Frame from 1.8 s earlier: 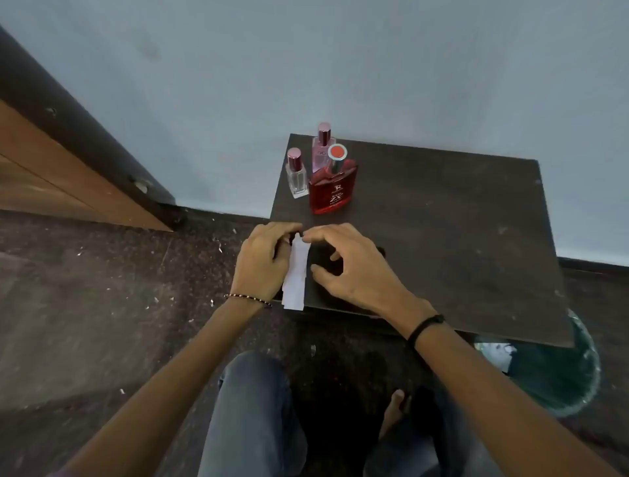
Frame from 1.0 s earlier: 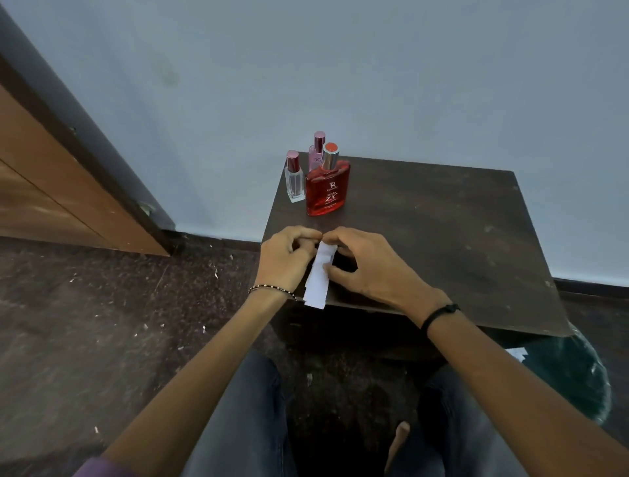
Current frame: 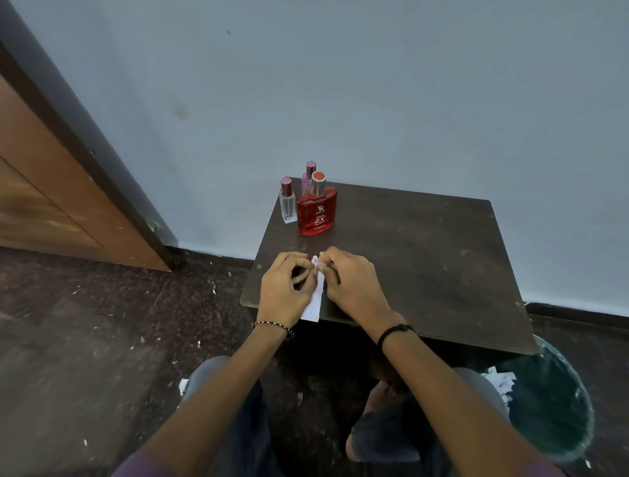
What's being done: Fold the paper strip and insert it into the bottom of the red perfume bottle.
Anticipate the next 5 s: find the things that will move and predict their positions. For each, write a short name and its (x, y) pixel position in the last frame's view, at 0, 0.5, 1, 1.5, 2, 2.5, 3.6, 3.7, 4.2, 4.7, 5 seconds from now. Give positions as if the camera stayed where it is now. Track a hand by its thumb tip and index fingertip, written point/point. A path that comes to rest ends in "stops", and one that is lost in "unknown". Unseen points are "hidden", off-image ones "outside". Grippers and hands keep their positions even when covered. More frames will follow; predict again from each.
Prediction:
red perfume bottle: (316, 212) (316, 212) (316, 212) (316, 212) (316, 212) (316, 212) (316, 212) (318, 208) (332, 212) (378, 246) (372, 255)
silver cap with red top: (318, 183) (318, 183) (318, 183) (318, 183) (318, 183) (318, 183) (318, 183) (318, 183) (333, 181) (369, 200) (357, 210)
small white paper piece: (316, 261) (316, 260) (323, 257) (326, 255) (335, 251) (344, 248) (328, 243) (328, 243) (336, 249) (349, 242) (347, 223)
left hand: (312, 272)/(310, 269) (309, 270)/(308, 270) (307, 273)/(309, 273) (318, 265)/(309, 257) (310, 267)/(313, 266) (313, 265)/(313, 266) (326, 229)/(323, 230) (324, 230)/(322, 232) (333, 237)/(329, 242) (344, 235)/(348, 229) (338, 212)/(351, 215)
right hand: (320, 264)/(326, 270) (318, 260)/(325, 266) (325, 263)/(328, 264) (326, 262)/(329, 258) (328, 265)/(324, 264) (342, 254)/(333, 255) (317, 218)/(343, 190) (313, 221)/(330, 195) (330, 220)/(341, 204) (380, 235)/(375, 224) (373, 241)/(369, 233)

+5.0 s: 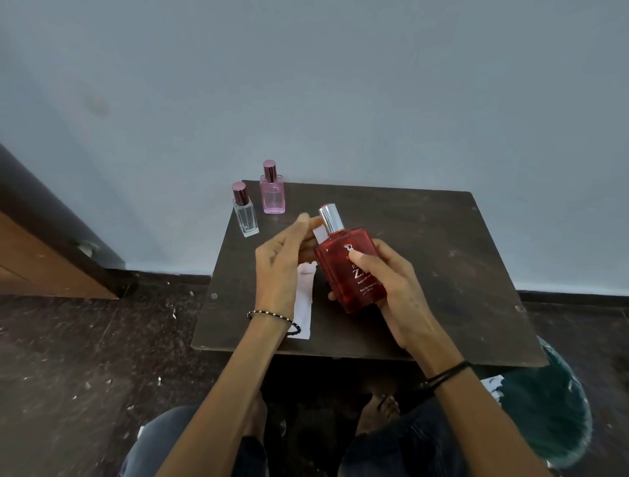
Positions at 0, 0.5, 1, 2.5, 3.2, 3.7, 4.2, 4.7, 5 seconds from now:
red perfume bottle: (353, 269) (348, 271) (355, 270) (361, 270) (384, 262) (357, 286) (343, 286) (351, 285) (342, 282)
silver cap with red top: (331, 218) (315, 224) (298, 219) (323, 232) (320, 229) (306, 223) (306, 220) (324, 229) (324, 226)
small white paper piece: (320, 234) (333, 234) (317, 230) (341, 242) (342, 235) (328, 225) (324, 227) (344, 238) (344, 236)
left hand: (308, 221)/(324, 223) (325, 221)/(334, 231) (307, 213)/(320, 221) (325, 222)/(338, 233) (321, 222)/(334, 229) (310, 214)/(325, 226) (306, 214)/(316, 228) (334, 228)/(343, 244) (334, 225)/(343, 242)
right hand: (353, 254)/(347, 243) (328, 270)/(341, 247) (337, 260)/(348, 235) (328, 287)/(352, 228) (343, 267)/(392, 229) (358, 250)/(328, 264) (350, 246)/(330, 254) (356, 244)/(365, 251) (355, 243)/(379, 252)

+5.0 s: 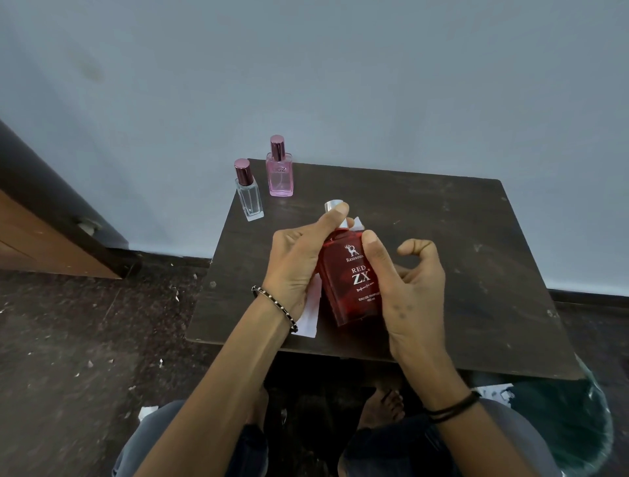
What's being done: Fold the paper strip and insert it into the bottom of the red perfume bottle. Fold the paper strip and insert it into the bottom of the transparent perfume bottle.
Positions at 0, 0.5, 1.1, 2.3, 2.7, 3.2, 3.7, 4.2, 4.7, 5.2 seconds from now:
red perfume bottle: (352, 276) (353, 276) (359, 270) (402, 187) (376, 168) (364, 178) stops
silver cap with red top: (335, 212) (340, 213) (346, 209) (408, 124) (386, 120) (374, 137) stops
left hand: (347, 212)/(356, 231) (355, 213)/(363, 237) (342, 195)/(342, 226) (347, 217)/(337, 196) (354, 206)/(331, 194) (351, 205)/(327, 195) (343, 216)/(339, 211) (306, 241)/(312, 234) (275, 277)/(295, 246) (304, 272)/(303, 252)
right hand: (370, 233)/(396, 244) (375, 236)/(402, 248) (377, 235)/(389, 234) (397, 166)/(414, 163) (370, 161)/(389, 149) (361, 175)/(379, 161) (364, 195)/(382, 171) (366, 251)/(380, 223) (296, 311)/(302, 263) (323, 265)/(320, 260)

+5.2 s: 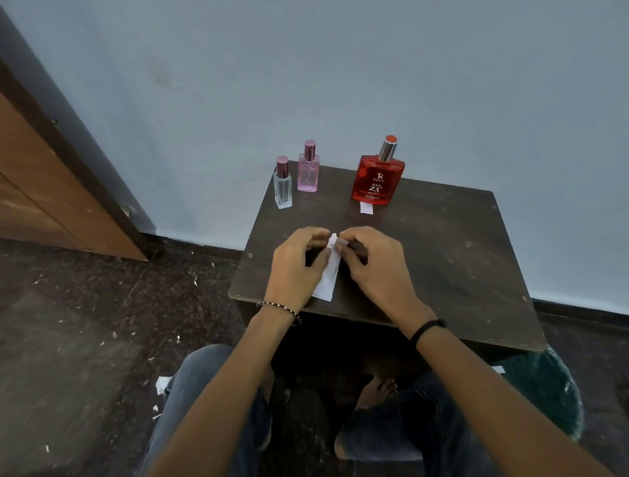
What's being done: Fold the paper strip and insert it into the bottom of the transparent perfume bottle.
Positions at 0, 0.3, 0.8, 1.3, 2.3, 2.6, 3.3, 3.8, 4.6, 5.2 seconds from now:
stack of white paper strips: (329, 269) (335, 268) (339, 249) (327, 272) stops
transparent perfume bottle: (283, 192) (283, 192) (283, 192) (283, 192) (290, 186) (351, 205) (341, 240) (365, 244) (362, 240) (359, 241)
metallic pink cap: (282, 166) (282, 166) (282, 166) (282, 166) (290, 164) (344, 175) (330, 215) (322, 213) (337, 217) (336, 218)
small white paper piece: (334, 239) (346, 236) (362, 232) hidden hidden (310, 233) (325, 231) (323, 226) hidden hidden
left hand: (326, 249)/(326, 233) (328, 252)/(331, 252) (334, 252)/(336, 257) (312, 210)/(323, 220) (290, 229)/(301, 220) (302, 223)/(309, 214) (325, 202)/(332, 215) (316, 199)/(326, 211) (333, 208)/(342, 214) (333, 208)/(344, 217)
right hand: (342, 244)/(340, 241) (346, 238)/(345, 238) (365, 232)/(364, 232) (330, 233)/(321, 220) (280, 185)/(291, 187) (337, 202)/(342, 203) (334, 247)/(336, 231) (365, 217)/(340, 217) (342, 231)/(343, 206) (341, 230)/(347, 214)

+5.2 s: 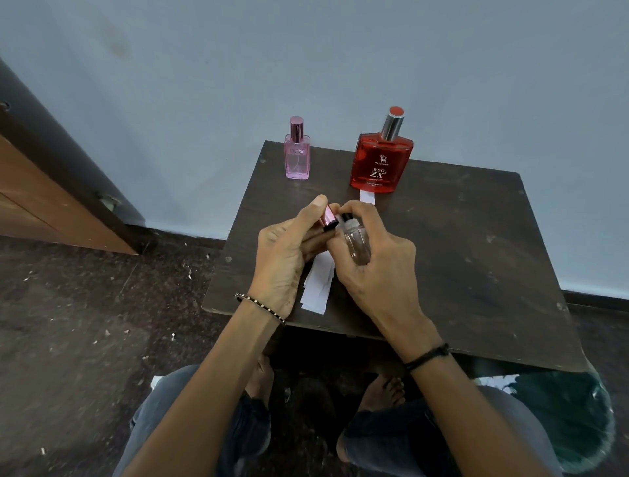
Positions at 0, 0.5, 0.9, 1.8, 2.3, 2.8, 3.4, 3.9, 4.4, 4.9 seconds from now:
transparent perfume bottle: (357, 243) (355, 242) (347, 242) (350, 240) (348, 245) (367, 245) (357, 253) (356, 251) (369, 249) (423, 221)
metallic pink cap: (327, 216) (324, 213) (323, 213) (324, 212) (323, 213) (321, 213) (319, 209) (337, 219) (345, 214) (427, 179)
small white paper piece: hidden hidden hidden hidden hidden (340, 223) (335, 213) (348, 217) (356, 217) (388, 207)
left hand: (323, 204)/(338, 214) (321, 202)/(338, 209) (317, 201)/(335, 211) (318, 201)/(336, 212) (316, 203)/(334, 211) (315, 202)/(333, 210) (310, 200)/(327, 204) (329, 210)/(343, 214) (333, 200)/(348, 215) (379, 208)/(381, 193)
right hand: (334, 230)/(341, 210) (334, 233)/(338, 202) (332, 237)/(336, 204) (326, 234)/(340, 204) (324, 241)/(341, 205) (330, 240)/(371, 202) (334, 255)/(343, 233) (329, 251)/(362, 237) (345, 242)/(376, 233) (404, 211)/(439, 196)

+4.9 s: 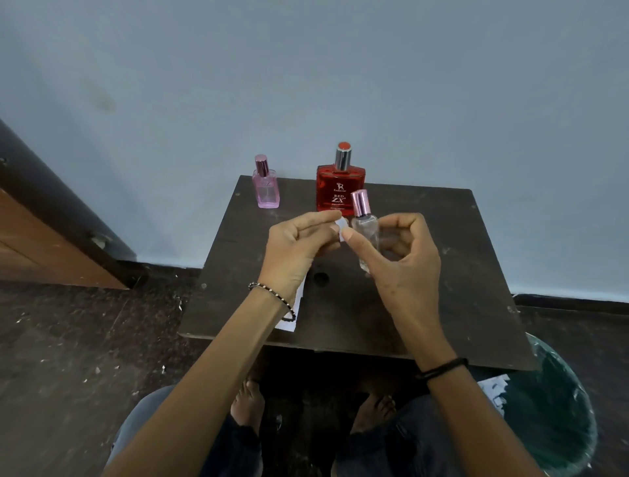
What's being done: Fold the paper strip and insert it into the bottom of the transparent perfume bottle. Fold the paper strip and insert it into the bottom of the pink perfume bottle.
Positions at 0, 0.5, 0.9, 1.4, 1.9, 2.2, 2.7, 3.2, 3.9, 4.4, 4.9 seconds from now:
stack of white paper strips: (296, 302) (296, 302) (296, 302) (296, 302) (296, 302) (296, 302) (296, 302) (294, 288) (303, 291) stops
transparent perfume bottle: (367, 239) (416, 204) (397, 199) (393, 203) stops
metallic pink cap: (361, 203) (422, 165) (405, 170) (400, 177) stops
small white paper piece: (342, 228) (386, 231) stops
small white paper piece: hidden hidden hidden hidden hidden hidden hidden hidden (294, 262) (300, 261) (307, 255)
left hand: (334, 229)/(336, 216) (382, 224)/(386, 221) (394, 228)/(384, 217) (389, 226)/(391, 225) (375, 224)/(380, 227) (364, 237)/(374, 238) (288, 255)/(294, 254) (268, 267)/(276, 260) (287, 272)/(283, 268) (291, 272)/(288, 270) (284, 268)/(282, 269)
right hand: (348, 232)/(381, 216) (406, 186)/(419, 178) (389, 190)/(403, 178) (388, 199)/(397, 183) (386, 206)/(397, 188) (405, 226)/(417, 201) (336, 276)/(343, 256) (273, 302)/(291, 255) (295, 268)/(297, 267) (297, 264)/(298, 258) (295, 251)/(297, 260)

